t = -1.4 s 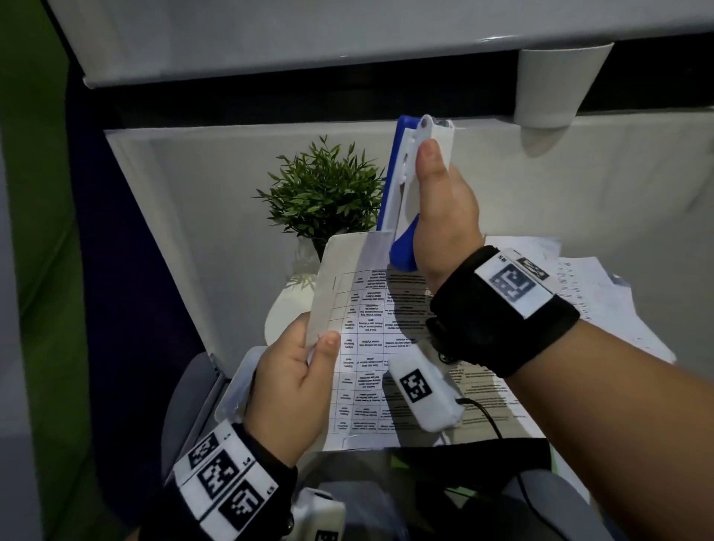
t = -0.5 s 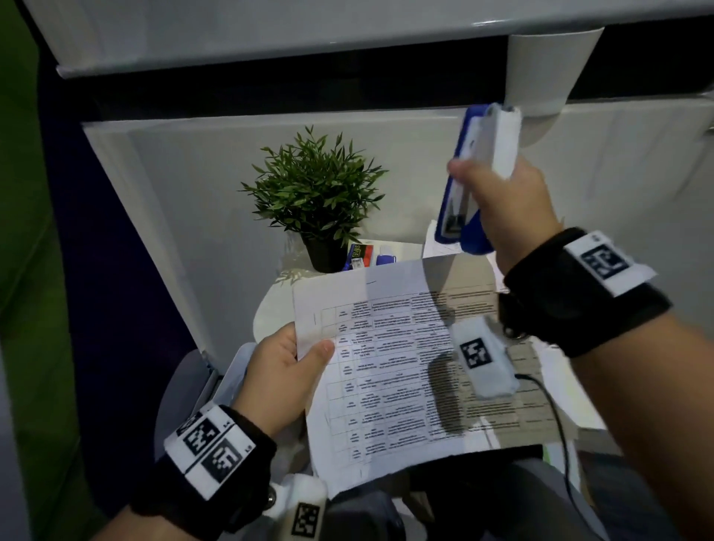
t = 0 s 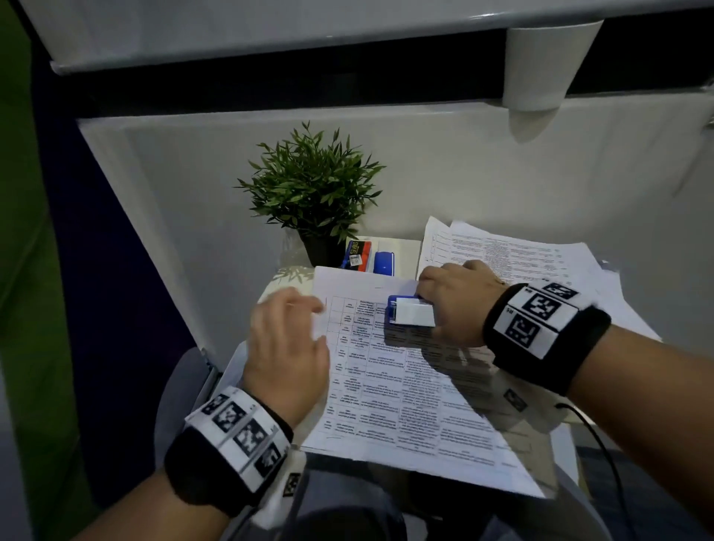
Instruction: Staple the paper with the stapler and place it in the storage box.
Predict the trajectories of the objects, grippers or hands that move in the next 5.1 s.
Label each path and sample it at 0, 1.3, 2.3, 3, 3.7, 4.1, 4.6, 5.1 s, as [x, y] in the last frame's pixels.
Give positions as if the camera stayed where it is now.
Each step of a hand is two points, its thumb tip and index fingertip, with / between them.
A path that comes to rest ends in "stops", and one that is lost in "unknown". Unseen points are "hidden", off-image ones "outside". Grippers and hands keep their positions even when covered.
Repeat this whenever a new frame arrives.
large blue and white stapler: [424, 313] [428, 323] [415, 232] [419, 244] [439, 371] [440, 375] [454, 369] [469, 282]
printed paper sheets with tables: [413, 385] [408, 382] [397, 377] [410, 403] [382, 388] [380, 393] [394, 408] [403, 407]
left hand: [326, 340]/[327, 306] [351, 309]/[355, 310] [335, 272]/[343, 273] [344, 299]/[353, 302] [322, 326]/[318, 298] [347, 316]/[347, 317] [371, 358]/[401, 343] [367, 334]/[382, 325]
right hand: [423, 321]/[414, 295] [404, 345]/[421, 312] [416, 203]/[407, 214] [419, 206]/[414, 245] [437, 386]/[440, 360] [436, 388]/[440, 363] [445, 384]/[456, 365] [438, 279]/[449, 265]

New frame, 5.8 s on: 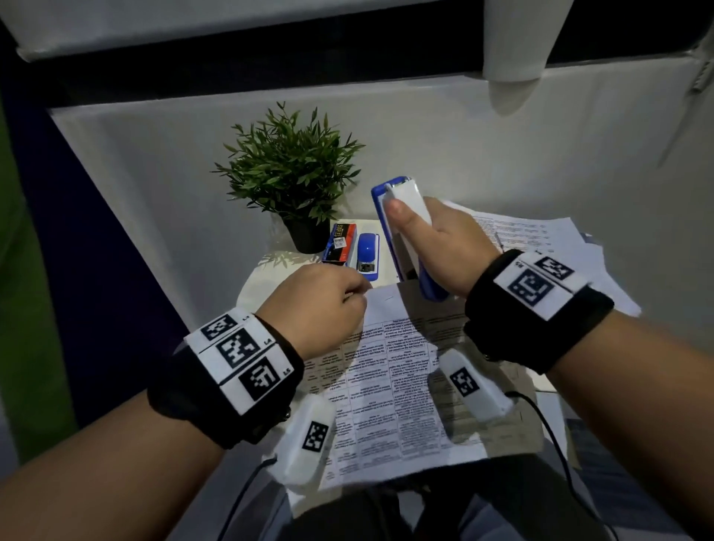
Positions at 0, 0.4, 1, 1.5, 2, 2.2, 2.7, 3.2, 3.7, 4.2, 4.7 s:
large blue and white stapler: [406, 236] [410, 245] [383, 235] [421, 323] [456, 318] [448, 294] [437, 328] [447, 320] [467, 297] [476, 290] [476, 290]
printed paper sheets with tables: [396, 385] [395, 392] [377, 398] [363, 352] [381, 370] [384, 372] [386, 374] [358, 380] [260, 284] [90, 294] [143, 314]
left hand: [360, 289]/[372, 289] [354, 286]/[368, 285] [412, 301]/[403, 272] [344, 267]/[339, 260] [353, 343]/[391, 316] [356, 346]/[391, 316] [356, 356]/[395, 308] [294, 339]/[314, 323] [167, 272]/[189, 271] [7, 327]/[8, 336] [126, 352]/[121, 346]
right hand: [387, 193]/[399, 228] [402, 207]/[410, 248] [384, 197]/[377, 230] [384, 286]/[409, 313] [441, 263]/[443, 299] [424, 255]/[439, 292] [399, 294]/[434, 289] [416, 296]/[433, 303] [428, 267]/[453, 272] [256, 349]/[259, 318] [263, 376]/[245, 305]

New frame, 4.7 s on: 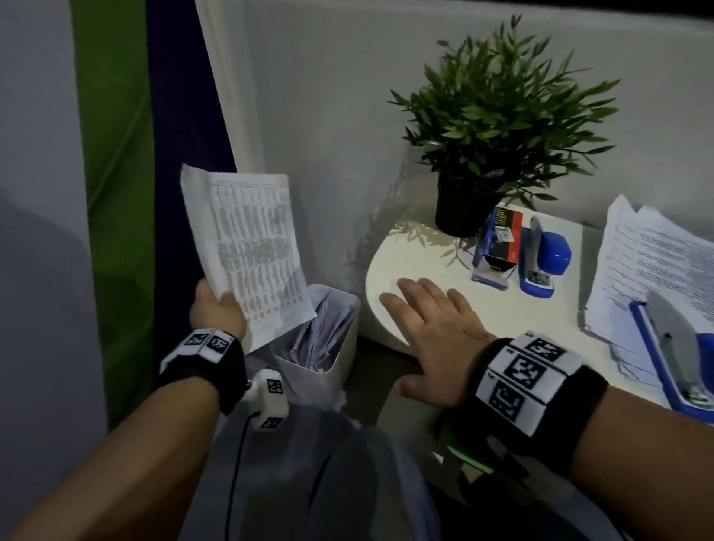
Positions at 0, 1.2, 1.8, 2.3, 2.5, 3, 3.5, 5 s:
large blue and white stapler: [678, 355] [678, 355] [678, 355] hidden hidden hidden hidden [627, 352]
printed paper sheets with tables: [248, 254] [333, 304] [326, 282] [329, 282] [339, 307] [337, 297] [333, 296] hidden
left hand: [225, 292]/[218, 283] [304, 338]/[306, 339] [327, 340]/[315, 339] [309, 315]/[304, 313] [318, 315]/[314, 316] [315, 337]/[310, 322] [311, 289]/[307, 259] [600, 304]/[585, 289]
right hand: [389, 380]/[380, 285] [384, 381]/[371, 278] [386, 384]/[370, 276] [391, 383]/[373, 276] [390, 383]/[373, 276] [388, 386]/[370, 277] [398, 399]/[386, 303] [674, 349]/outside

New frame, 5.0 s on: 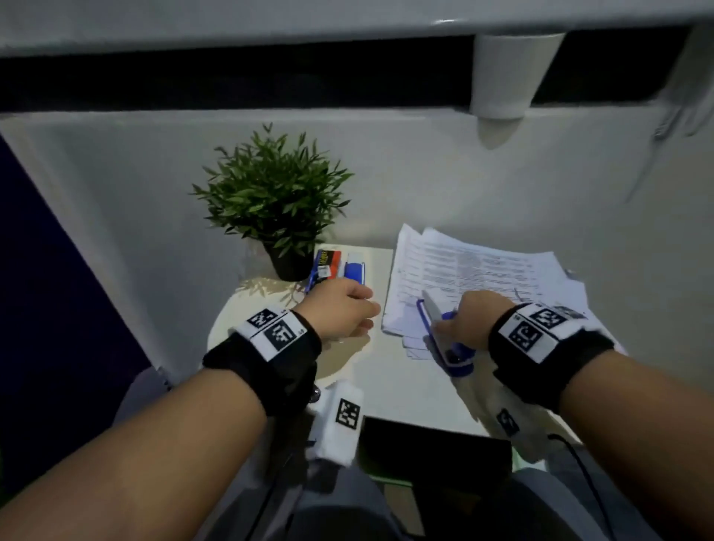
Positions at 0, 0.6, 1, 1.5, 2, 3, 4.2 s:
large blue and white stapler: [444, 335] [484, 335] [485, 336] [483, 336] [556, 266] [534, 266] [471, 271]
printed paper sheets marked H.R.: [485, 279] [475, 275] [473, 280] [485, 282] [418, 310] [432, 416] [442, 421]
left hand: [377, 308]/[373, 299] [427, 290]/[412, 290] [428, 305]/[409, 293] [436, 277]/[434, 280] [385, 312]/[397, 302] [381, 362]/[405, 333] [401, 362]/[436, 336]
right hand: [435, 325]/[465, 338] [475, 336]/[483, 333] [475, 337]/[488, 340] [480, 341]/[486, 341] [535, 273]/[550, 273] [528, 230]/[518, 241] [487, 212]/[447, 253]

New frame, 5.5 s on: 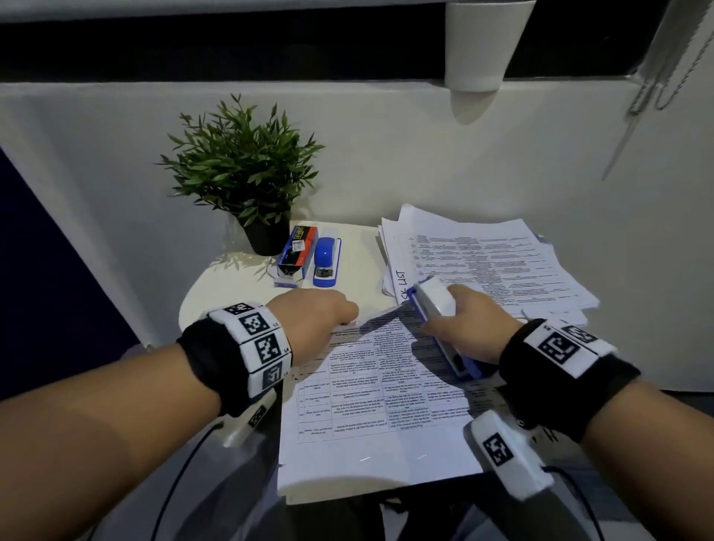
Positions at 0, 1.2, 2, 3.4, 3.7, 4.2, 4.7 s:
large blue and white stapler: [446, 329] [427, 329] [425, 271] [447, 361] [447, 363] [439, 352] [422, 355]
printed paper sheets marked H.R.: [385, 396] [404, 426] [397, 420] [370, 399] [367, 407] [362, 416] [371, 429]
left hand: [329, 320]/[342, 322] [349, 333]/[362, 329] [379, 301]/[386, 304] [332, 302]/[348, 306] [339, 340]/[359, 341] [326, 335]/[332, 335] [337, 339]/[350, 340]
right hand: [418, 320]/[432, 306] [407, 340]/[417, 311] [434, 208]/[422, 245] [407, 327]/[434, 332] [406, 329]/[432, 337] [396, 321]/[415, 329] [404, 365]/[394, 329]

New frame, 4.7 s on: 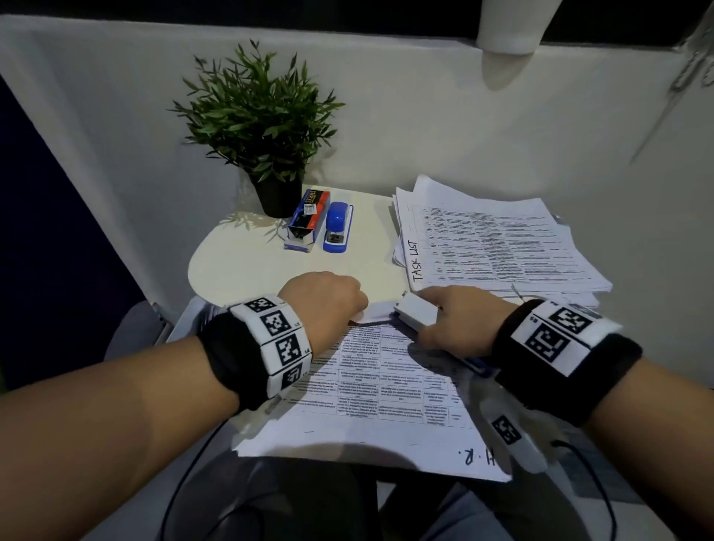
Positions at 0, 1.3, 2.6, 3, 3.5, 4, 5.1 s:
large blue and white stapler: [430, 323] [435, 223] [480, 268] [454, 342] [450, 341] [421, 306] [433, 309]
printed paper sheets marked H.R.: [374, 390] [406, 396] [366, 357] [362, 379] [363, 384] stops
left hand: [346, 302]/[358, 305] [417, 279]/[388, 291] [357, 266]/[358, 264] [353, 296]/[362, 302] [363, 308]/[378, 277] [368, 310]/[381, 295] [366, 327]/[380, 281]
right hand: [411, 332]/[403, 297] [429, 173]/[434, 191] [451, 220]/[473, 261] [417, 299]/[446, 328] [415, 304]/[441, 332] [388, 302]/[413, 298] [407, 313]/[408, 297]

